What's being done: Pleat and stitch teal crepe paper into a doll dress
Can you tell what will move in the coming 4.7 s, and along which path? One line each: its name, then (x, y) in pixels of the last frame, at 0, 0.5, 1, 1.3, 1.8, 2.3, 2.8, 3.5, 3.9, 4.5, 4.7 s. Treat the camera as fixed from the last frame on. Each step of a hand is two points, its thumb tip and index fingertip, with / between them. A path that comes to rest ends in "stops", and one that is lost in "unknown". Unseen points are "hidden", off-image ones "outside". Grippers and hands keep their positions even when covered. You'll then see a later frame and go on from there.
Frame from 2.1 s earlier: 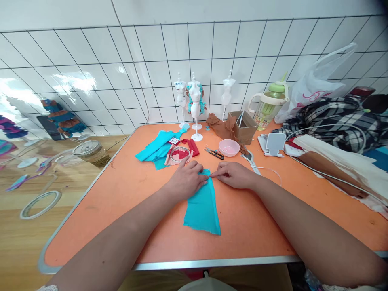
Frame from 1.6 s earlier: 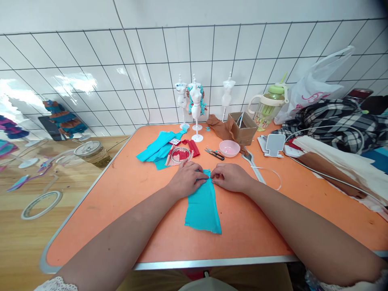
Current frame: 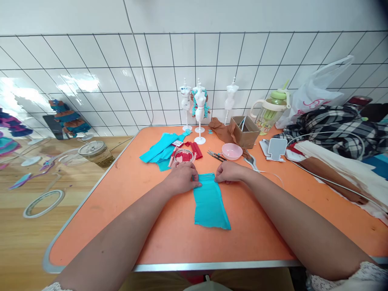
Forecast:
teal crepe paper piece: (210, 203) (209, 203) (209, 205) (209, 205) (205, 206) (205, 205) (202, 204) (201, 203) (202, 201) (199, 205) (200, 204)
left hand: (201, 185)/(196, 182) (200, 183)/(194, 182) (211, 181)/(210, 178) (212, 184)/(212, 181) (211, 182)/(210, 183) (210, 182)/(208, 182) (209, 182)/(205, 171) (206, 181)/(203, 172) (208, 182)/(207, 180) (205, 181)/(202, 178) (206, 181)/(201, 178)
right hand: (218, 182)/(219, 182) (217, 180)/(221, 181) (218, 181)/(215, 180) (218, 182)/(217, 181) (218, 182)/(218, 183) (217, 180)/(217, 182) (215, 180)/(218, 178) (216, 180)/(213, 180) (215, 175)/(213, 175) (211, 178)/(208, 177) (211, 179)/(211, 178)

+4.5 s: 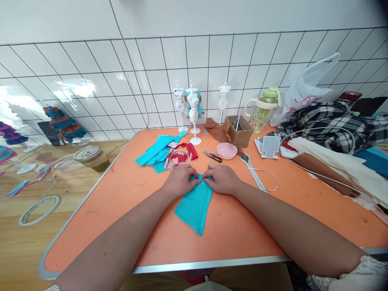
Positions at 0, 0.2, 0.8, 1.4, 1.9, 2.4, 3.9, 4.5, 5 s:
left hand: (200, 181)/(197, 179) (201, 181)/(197, 179) (198, 178)/(196, 178) (198, 178)/(197, 178) (192, 177)/(190, 178) (200, 177)/(203, 175) (205, 184)/(206, 180) stops
right hand: (206, 178)/(203, 178) (206, 179)/(206, 178) (209, 174)/(207, 174) (211, 178)/(211, 177) (211, 178)/(213, 178) (212, 181)/(212, 181) stops

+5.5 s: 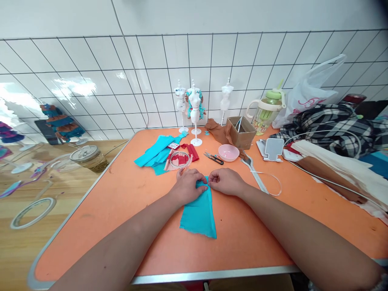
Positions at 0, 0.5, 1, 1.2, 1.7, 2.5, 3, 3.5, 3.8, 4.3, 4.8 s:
teal crepe paper piece: (200, 210) (200, 208) (199, 207) (200, 206) (200, 205) (201, 198) (200, 197) (198, 197) (197, 196) (197, 191) (197, 191)
left hand: (206, 188)/(206, 184) (206, 186)/(206, 183) (203, 188)/(207, 189) (202, 188)/(207, 188) (202, 189)/(206, 186) (200, 188)/(200, 186) (196, 184)/(197, 185) (194, 179)/(191, 181) (193, 179)/(187, 179) (206, 188)/(209, 186) (204, 190)/(208, 180)
right hand: (213, 183)/(211, 185) (211, 183)/(211, 184) (212, 183)/(212, 184) (213, 183)/(213, 184) (209, 182)/(214, 183) (212, 181)/(211, 181) (211, 182)/(210, 182) (212, 181)/(212, 182) (212, 183)/(214, 183) (213, 179)/(215, 181) (211, 175)/(209, 176)

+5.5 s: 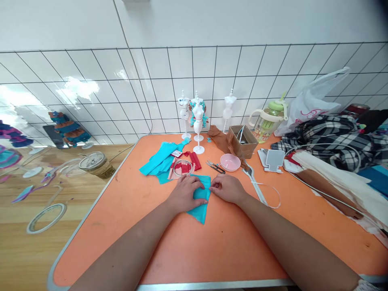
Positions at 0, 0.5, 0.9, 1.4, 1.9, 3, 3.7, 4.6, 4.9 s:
teal crepe paper piece: (200, 200) (201, 197) (202, 199) (204, 194) (205, 217) (203, 200) (206, 200) (210, 186) (201, 202)
left hand: (207, 203)/(205, 190) (205, 215)/(200, 197) (197, 182)/(194, 181) (197, 179)/(194, 170) (204, 191)/(205, 194) (202, 184)/(203, 186) (203, 184)/(203, 186) (198, 177)/(192, 171) (200, 188)/(200, 185)
right hand: (213, 187)/(213, 188) (211, 187)/(213, 187) (208, 190)/(217, 197) (208, 186)/(209, 191) (212, 204)/(212, 203) (214, 187)/(214, 185) (214, 179)/(214, 183) (214, 176)/(212, 179) (217, 183)/(225, 188)

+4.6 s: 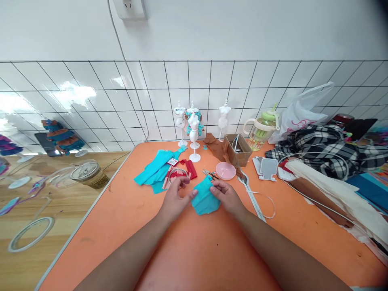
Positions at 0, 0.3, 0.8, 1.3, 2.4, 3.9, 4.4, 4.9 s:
teal crepe paper piece: (206, 197) (197, 214) (191, 221) (195, 207) (192, 213) (191, 224) (192, 223) (195, 216)
left hand: (193, 189)/(187, 182) (195, 199)/(196, 196) (200, 215)/(200, 210) (196, 202)/(199, 203) (193, 198)/(192, 198) (194, 201)/(194, 201) (193, 199)/(192, 197) (202, 211)/(206, 201)
right hand: (209, 188)/(207, 190) (213, 194)/(220, 199) (213, 195)/(205, 195) (209, 202)/(207, 198) (208, 200)/(208, 202) (211, 205)/(209, 207) (209, 201)/(210, 201) (230, 178)/(225, 175)

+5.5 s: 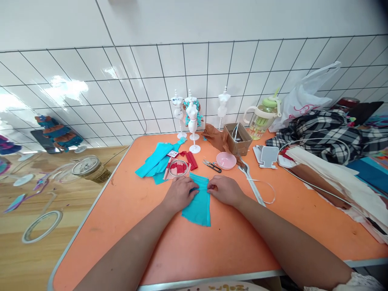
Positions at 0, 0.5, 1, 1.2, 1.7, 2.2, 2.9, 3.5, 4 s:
teal crepe paper piece: (198, 201) (199, 204) (199, 203) (199, 203) (200, 206) (211, 218) (209, 219) (210, 221) (211, 223)
thin white tape strip: (266, 183) (266, 183) (266, 183) (266, 183) (266, 183) (270, 201) (213, 196) (207, 195) (265, 197)
left hand: (198, 190)/(198, 189) (197, 188)/(195, 189) (196, 188)/(192, 187) (196, 187)/(192, 185) (193, 182)/(192, 182) (204, 208)/(203, 208) (212, 194)/(209, 198) (205, 194)/(207, 197) (217, 215)/(222, 202)
right hand: (210, 190)/(210, 190) (212, 187)/(213, 190) (213, 188)/(213, 189) (212, 188)/(219, 187) unknown

